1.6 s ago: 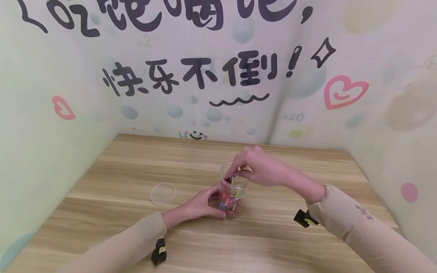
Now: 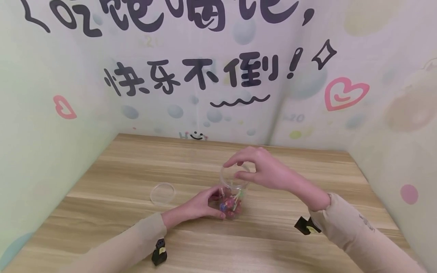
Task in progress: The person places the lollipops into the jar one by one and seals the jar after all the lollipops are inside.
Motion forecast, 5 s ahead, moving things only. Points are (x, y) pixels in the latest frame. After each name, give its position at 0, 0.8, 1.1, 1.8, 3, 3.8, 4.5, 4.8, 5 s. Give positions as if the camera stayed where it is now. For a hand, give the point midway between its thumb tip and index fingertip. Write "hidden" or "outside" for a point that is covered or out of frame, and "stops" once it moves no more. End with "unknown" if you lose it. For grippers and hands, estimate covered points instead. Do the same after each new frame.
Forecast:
clear round plastic jar lid: (163, 193) (163, 193) (163, 193) (163, 193) (163, 193) (165, 193) (175, 180) (179, 177) (179, 174)
left hand: (228, 202) (228, 199) (227, 200) (210, 190) (167, 191) (168, 192) (177, 178) (181, 174) (183, 170)
right hand: (228, 172) (250, 165) (254, 173) (243, 191) (232, 202) stops

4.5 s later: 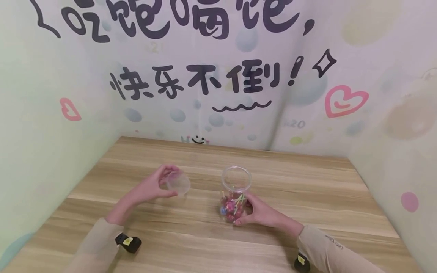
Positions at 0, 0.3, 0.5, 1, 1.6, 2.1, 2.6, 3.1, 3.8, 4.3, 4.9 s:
clear round plastic jar lid: (178, 183) (181, 179) (182, 177) (182, 171) (196, 163) (217, 161) (233, 174) (236, 176) stops
left hand: (178, 182) (183, 177) (184, 173) (186, 170) (200, 164) (223, 163) (237, 175) (239, 176) stops

